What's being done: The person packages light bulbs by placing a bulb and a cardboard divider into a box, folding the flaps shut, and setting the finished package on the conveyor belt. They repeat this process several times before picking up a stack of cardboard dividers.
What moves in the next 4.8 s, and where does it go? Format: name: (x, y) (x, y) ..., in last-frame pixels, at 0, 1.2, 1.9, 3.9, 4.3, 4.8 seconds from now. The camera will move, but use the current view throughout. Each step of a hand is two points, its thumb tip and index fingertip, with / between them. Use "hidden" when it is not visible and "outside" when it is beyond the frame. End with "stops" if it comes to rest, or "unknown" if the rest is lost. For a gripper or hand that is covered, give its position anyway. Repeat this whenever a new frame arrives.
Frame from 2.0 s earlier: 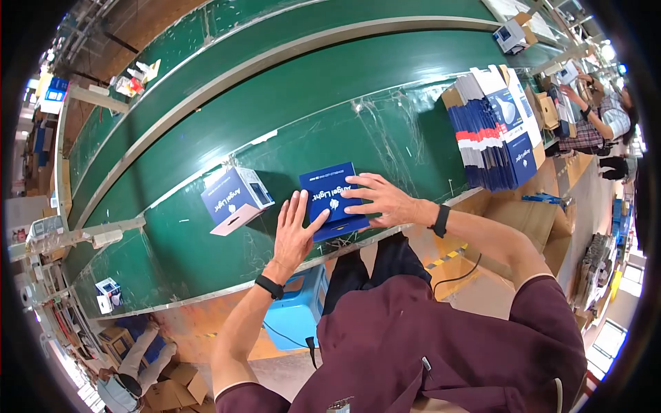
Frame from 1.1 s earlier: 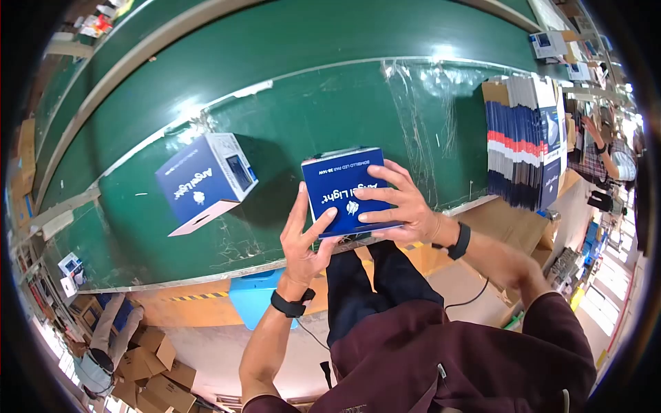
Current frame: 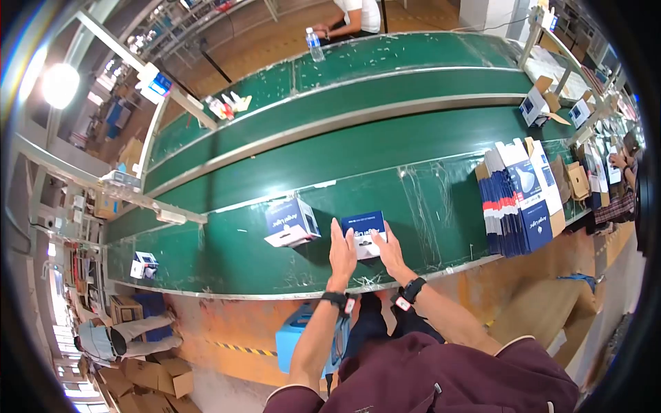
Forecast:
blue and white light bulb box: (365, 234) (234, 237) (168, 243) hidden hidden (168, 237)
blue and white light bulb box: (291, 222) (207, 245) (157, 250) hidden hidden (155, 248)
blue and white light bulb box: (537, 105) (537, 105) (537, 105) (537, 105) (493, 111) (399, 169)
left hand: (348, 230)/(332, 221) (219, 233)/(212, 223) (129, 272)/(131, 278) (315, 252)/(315, 249) (396, 238)/(391, 238) (402, 175)/(371, 161)
right hand: (373, 230)/(377, 219) (235, 242)/(251, 224) (169, 246)/(176, 237) (519, 121)/(516, 125) (517, 110)/(516, 110) (462, 153)/(454, 150)

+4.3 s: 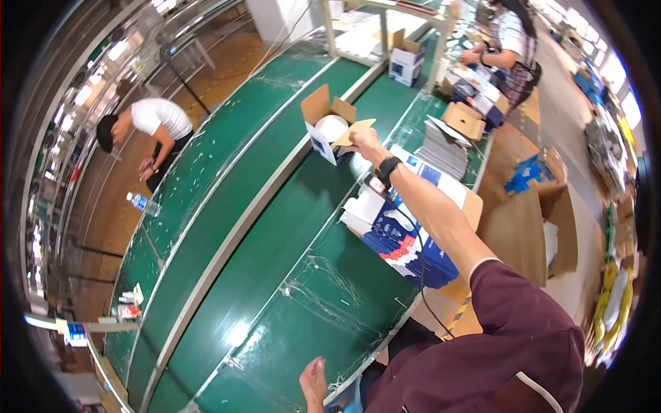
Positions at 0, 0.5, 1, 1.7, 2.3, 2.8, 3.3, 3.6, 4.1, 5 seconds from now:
blue and white light bulb box: (332, 132) (278, 292) (299, 362) (312, 363) (312, 361) (309, 356) (307, 363) (314, 354) (318, 351) (315, 356)
left hand: (319, 363)/(318, 360) (275, 337)/(244, 335) (300, 378)/(291, 370) (300, 359)/(308, 356) (313, 344)/(317, 339) (314, 357)/(315, 352) (262, 392)/(246, 384) (319, 378)/(303, 366) (321, 375)/(306, 369) (321, 382)/(319, 381)
right hand: (348, 132)/(347, 129) (312, 264)/(305, 260) (262, 346)/(253, 327) (313, 376)/(302, 368) (325, 374)/(296, 369) (316, 370)/(293, 363) (297, 356)/(289, 351) (303, 360)/(297, 347) (329, 366)/(309, 354) (336, 370)/(334, 368)

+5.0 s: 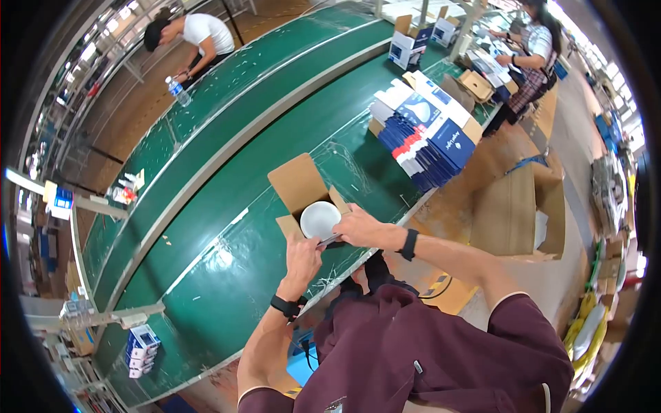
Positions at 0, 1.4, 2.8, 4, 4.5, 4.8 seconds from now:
blue and white light bulb box: (321, 222) (318, 233) (317, 233) hidden (300, 231) (255, 265)
left hand: (321, 250)/(319, 250) (329, 258)/(325, 235) (309, 243)/(295, 236) unknown
right hand: (341, 238)/(339, 234) (327, 248)/(309, 226) (325, 235)/(332, 211) unknown

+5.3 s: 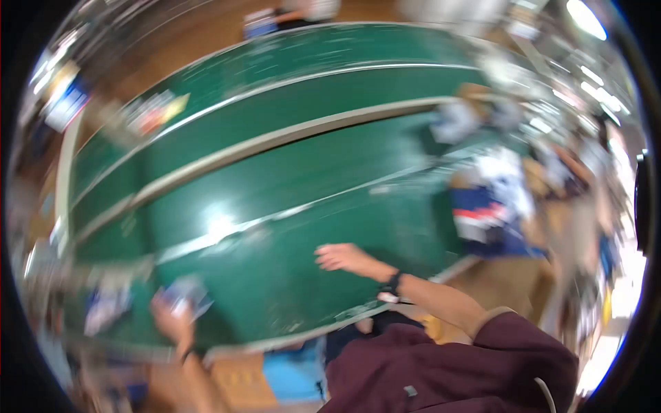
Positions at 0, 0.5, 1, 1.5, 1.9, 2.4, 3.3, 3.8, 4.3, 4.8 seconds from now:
blue and white light bulb box: (186, 298) (168, 298) stops
blue and white light bulb box: (456, 120) (450, 125) (383, 182) (360, 242) (349, 247) (346, 247) (344, 258) (348, 257) (350, 248) (350, 252)
left hand: (186, 301)/(159, 294) (237, 301)/(206, 296) (403, 245)/(370, 216) (395, 283)/(387, 280) (391, 256)/(389, 264) (366, 260)/(370, 257) (368, 266)/(370, 258) (383, 304)/(374, 279) (379, 301)/(374, 292) (373, 301)/(369, 300)
right hand: (328, 248)/(319, 251) (487, 127)/(491, 111) (461, 191)/(458, 192) (426, 268)/(420, 244) (400, 275)/(406, 260) (394, 283)/(402, 253) (390, 288)/(387, 272) (378, 282)/(375, 267) (389, 295)/(388, 286) (392, 299)/(392, 290)

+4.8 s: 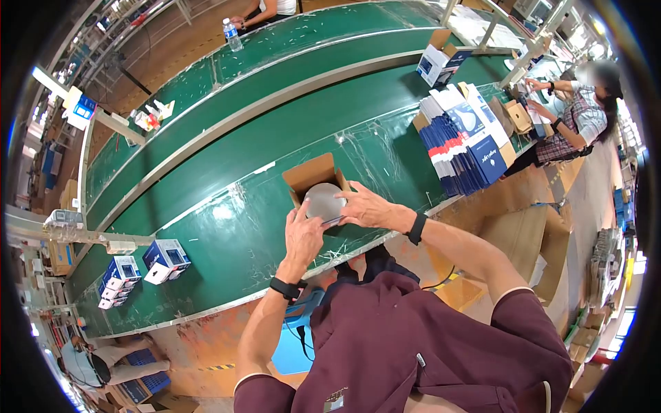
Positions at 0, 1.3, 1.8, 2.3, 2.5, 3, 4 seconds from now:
blue and white light bulb box: (323, 202) (320, 211) (317, 212) (315, 206) (317, 206) (317, 206) (175, 251)
left hand: (324, 227)/(320, 226) (328, 235)/(329, 214) (317, 238)/(311, 220) (317, 234)/(305, 216) (310, 222)/(287, 222) (295, 195)/(284, 202) (147, 278)/(151, 275)
right hand: (343, 224)/(342, 214) (329, 229)/(309, 206) (328, 224)/(319, 222) (337, 228)/(332, 211) (327, 211)/(329, 184) (322, 203)/(329, 182) (176, 248)/(185, 230)

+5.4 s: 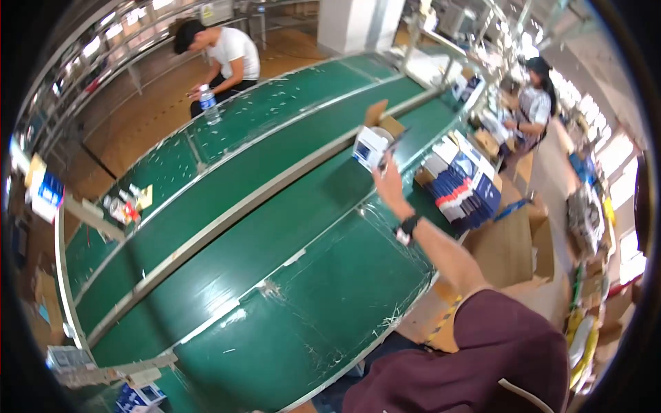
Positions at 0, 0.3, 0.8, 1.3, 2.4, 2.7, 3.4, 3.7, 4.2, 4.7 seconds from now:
blue and white light bulb box: (375, 145) (384, 141) (364, 259) (361, 322) (366, 306) (362, 310) (365, 308) (360, 309) (357, 305) (369, 307)

